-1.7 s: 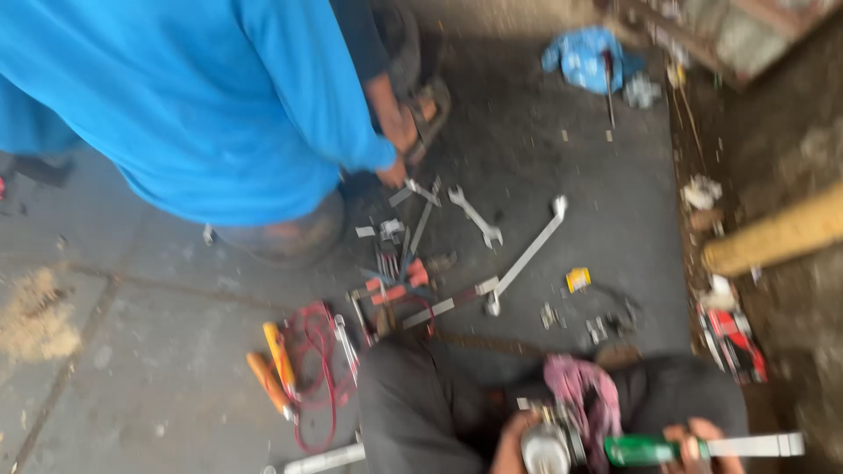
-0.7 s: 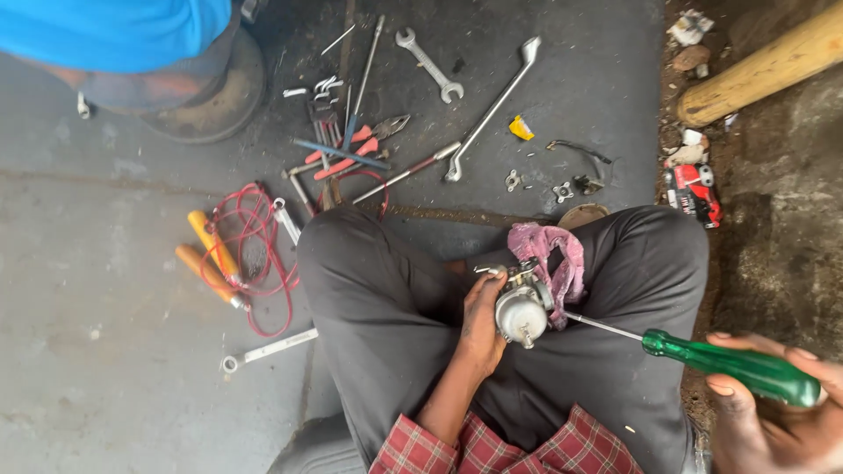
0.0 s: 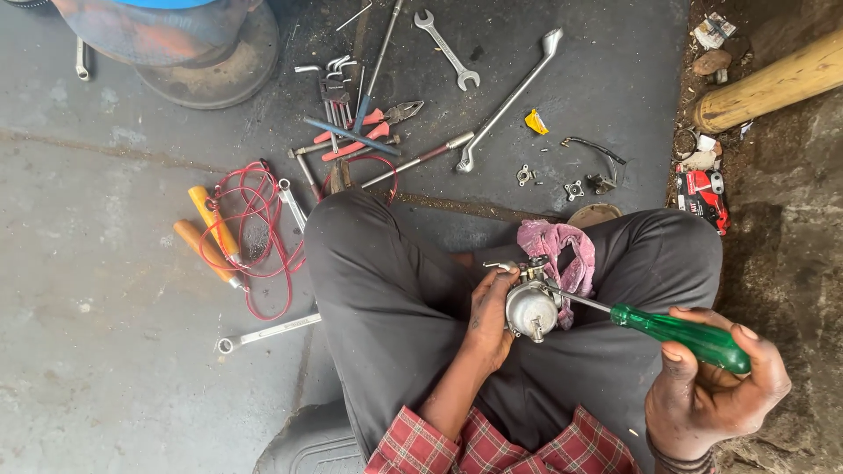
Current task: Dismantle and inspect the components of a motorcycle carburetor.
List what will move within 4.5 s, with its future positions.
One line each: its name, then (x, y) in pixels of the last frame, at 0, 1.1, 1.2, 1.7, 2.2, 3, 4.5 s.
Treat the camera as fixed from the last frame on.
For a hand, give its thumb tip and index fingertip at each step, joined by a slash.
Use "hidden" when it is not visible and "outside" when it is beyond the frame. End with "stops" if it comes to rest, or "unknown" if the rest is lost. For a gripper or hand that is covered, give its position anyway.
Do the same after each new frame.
silver metal carburetor: (531, 304) (534, 300) (532, 301) (543, 302) (546, 313) (551, 319) (543, 316)
green-handled screwdriver: (655, 325) (612, 348) (614, 344) (657, 334) (658, 345) (672, 377) (700, 369)
left hand: (511, 270)/(522, 274) (513, 269)/(521, 273) (513, 270)/(520, 273) (521, 271)/(526, 276) (525, 281)/(533, 285) (548, 288)/(539, 294) (531, 284)/(531, 294)
right hand: (676, 345)/(737, 334) (607, 372)/(649, 366) (618, 369)/(653, 359) (653, 356)/(704, 327) (668, 359)/(716, 341) (696, 410)/(696, 366) (763, 408)/(787, 390)

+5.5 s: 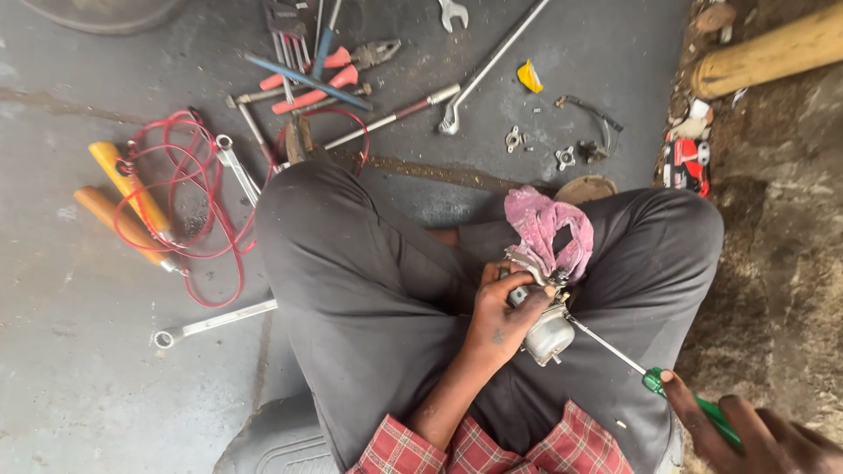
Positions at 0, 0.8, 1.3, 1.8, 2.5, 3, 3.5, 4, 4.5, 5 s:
silver metal carburetor: (544, 327) (543, 305) (541, 305) (537, 302) (539, 312) (526, 289) (524, 290) (525, 298) (531, 300) (533, 303)
green-handled screwdriver: (672, 394) (664, 393) (655, 375) (661, 365) (615, 353) (620, 351) (625, 349) (631, 346) (653, 335) (666, 325)
left hand: (548, 294)/(539, 284) (546, 281)/(536, 279) (541, 276)/(531, 276) (536, 274)/(526, 274) (538, 284)/(526, 284) (520, 263)/(511, 265) (517, 263)/(510, 263) (517, 271)/(516, 272) (523, 271)/(521, 274) (528, 273)/(525, 275)
right hand: (711, 424)/(673, 386) (668, 434)/(690, 378) (673, 414)/(664, 383) (712, 405)/(707, 375) (642, 371)/(656, 360) unknown

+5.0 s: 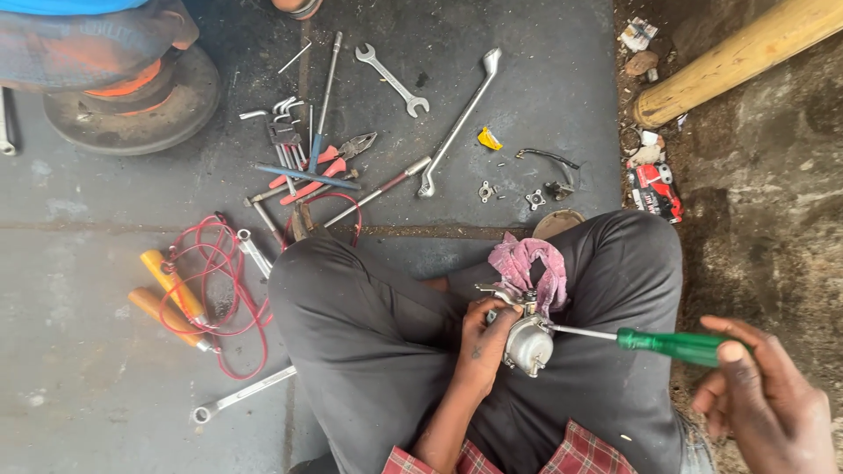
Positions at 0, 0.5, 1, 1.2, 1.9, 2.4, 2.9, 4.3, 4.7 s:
silver metal carburetor: (527, 338) (527, 339) (530, 342) (531, 342) (537, 341) (528, 331) (521, 321) (518, 320) (515, 325)
green-handled screwdriver: (653, 342) (652, 359) (650, 367) (654, 362) (657, 386) (641, 373) (636, 435) (640, 419) (634, 387)
left hand: (516, 311)/(517, 313) (516, 311)/(516, 315) (523, 314)/(520, 317) (524, 315)/(522, 319) (528, 315)/(523, 316) (524, 304)/(514, 305) (526, 293)/(513, 302) (520, 291)/(506, 297) (518, 296)/(507, 302)
right hand: (728, 357)/(709, 339) (711, 406)/(705, 363) (698, 425)/(682, 392) (715, 405)/(699, 371) (703, 434)/(670, 385) (686, 418)/(654, 367) outside/(648, 429) (672, 415)/(657, 410) (685, 364)/(643, 391)

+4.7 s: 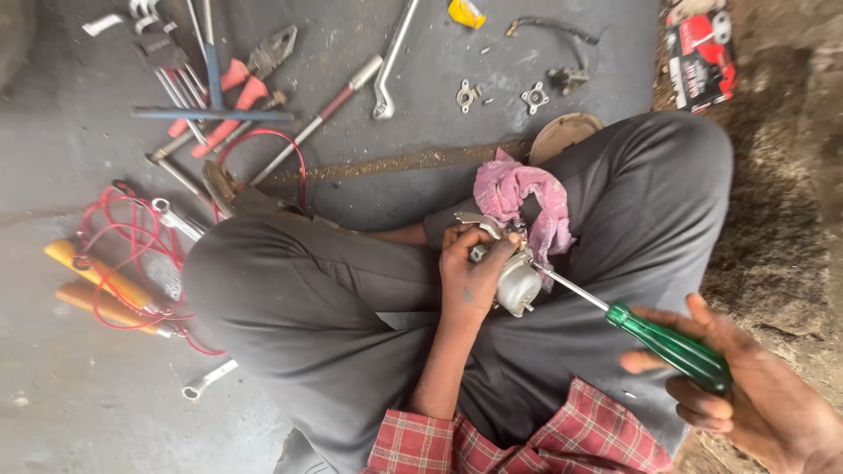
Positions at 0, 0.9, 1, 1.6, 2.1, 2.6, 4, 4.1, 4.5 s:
silver metal carburetor: (512, 275) (512, 281) (513, 276) (514, 286) (510, 287) (509, 283) (500, 313) (504, 317) (524, 341)
green-handled screwdriver: (643, 332) (635, 335) (639, 332) (640, 329) (623, 342) (629, 354) (573, 310) (595, 314) (592, 343)
left hand: (516, 241)/(502, 246) (516, 246)/(502, 251) (518, 245)/(503, 251) (517, 253)/(503, 257) (516, 253)/(501, 258) (516, 251)/(499, 258) (486, 274)/(489, 284) (489, 286)/(484, 288) (540, 354)/(513, 334)
right hand: (708, 313)/(651, 332) (648, 371)/(627, 314) (645, 361)/(630, 306) (668, 379)/(624, 319) (641, 372)/(617, 317) (635, 372)/(624, 328) (525, 354)/(557, 307) (533, 357)/(567, 309) (529, 371)/(569, 338)

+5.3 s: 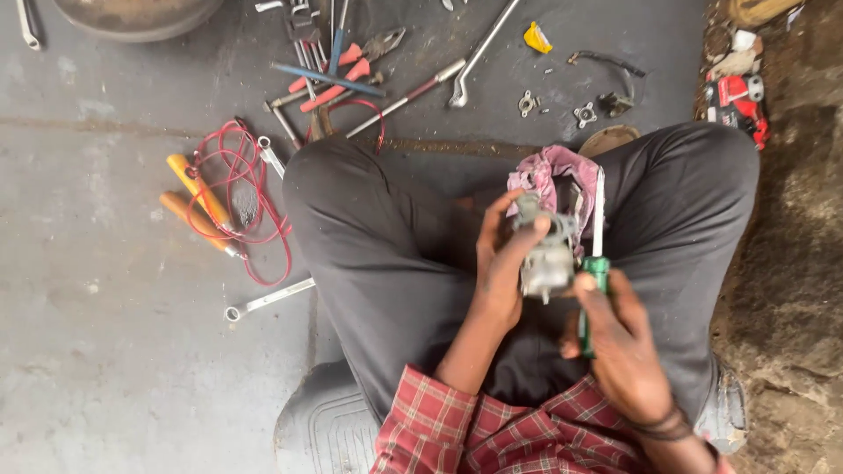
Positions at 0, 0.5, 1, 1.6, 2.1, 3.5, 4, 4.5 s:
silver metal carburetor: (545, 253) (514, 219) (512, 214) (512, 207) (511, 206) (513, 212) (508, 209) (513, 202)
green-handled screwdriver: (594, 279) (574, 309) (573, 308) (580, 312) (578, 315) hidden hidden hidden
left hand: (535, 226)/(520, 192) (497, 186)/(473, 180) (497, 183)/(470, 177) (511, 184)/(468, 169) (517, 185)/(471, 168) (508, 190)/(472, 184) (506, 186)/(470, 182) (501, 216)/(467, 203)
right hand: (583, 292)/(574, 290) (576, 340)/(584, 287) (574, 334)/(583, 287) (582, 332)/(590, 296) (599, 313)/(564, 302) (521, 185)/(480, 178) unknown

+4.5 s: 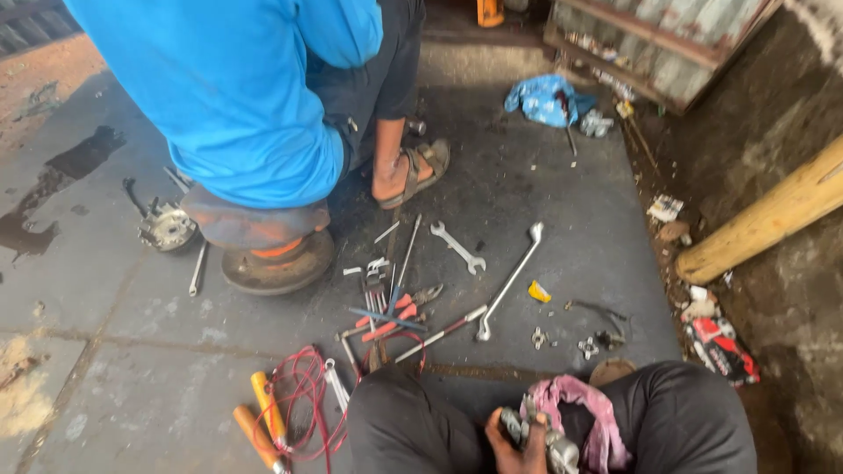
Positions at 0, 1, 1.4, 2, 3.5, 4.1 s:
silver metal carburetor: (548, 442) (553, 469) (553, 473) outside (573, 471) outside
left hand: (539, 456)/(506, 442) (546, 446)/(516, 434) (550, 456)/(514, 437) (536, 463)/(526, 448) (529, 441)/(536, 449) (530, 440)/(542, 451)
right hand: (547, 429)/(511, 423) outside outside outside outside outside

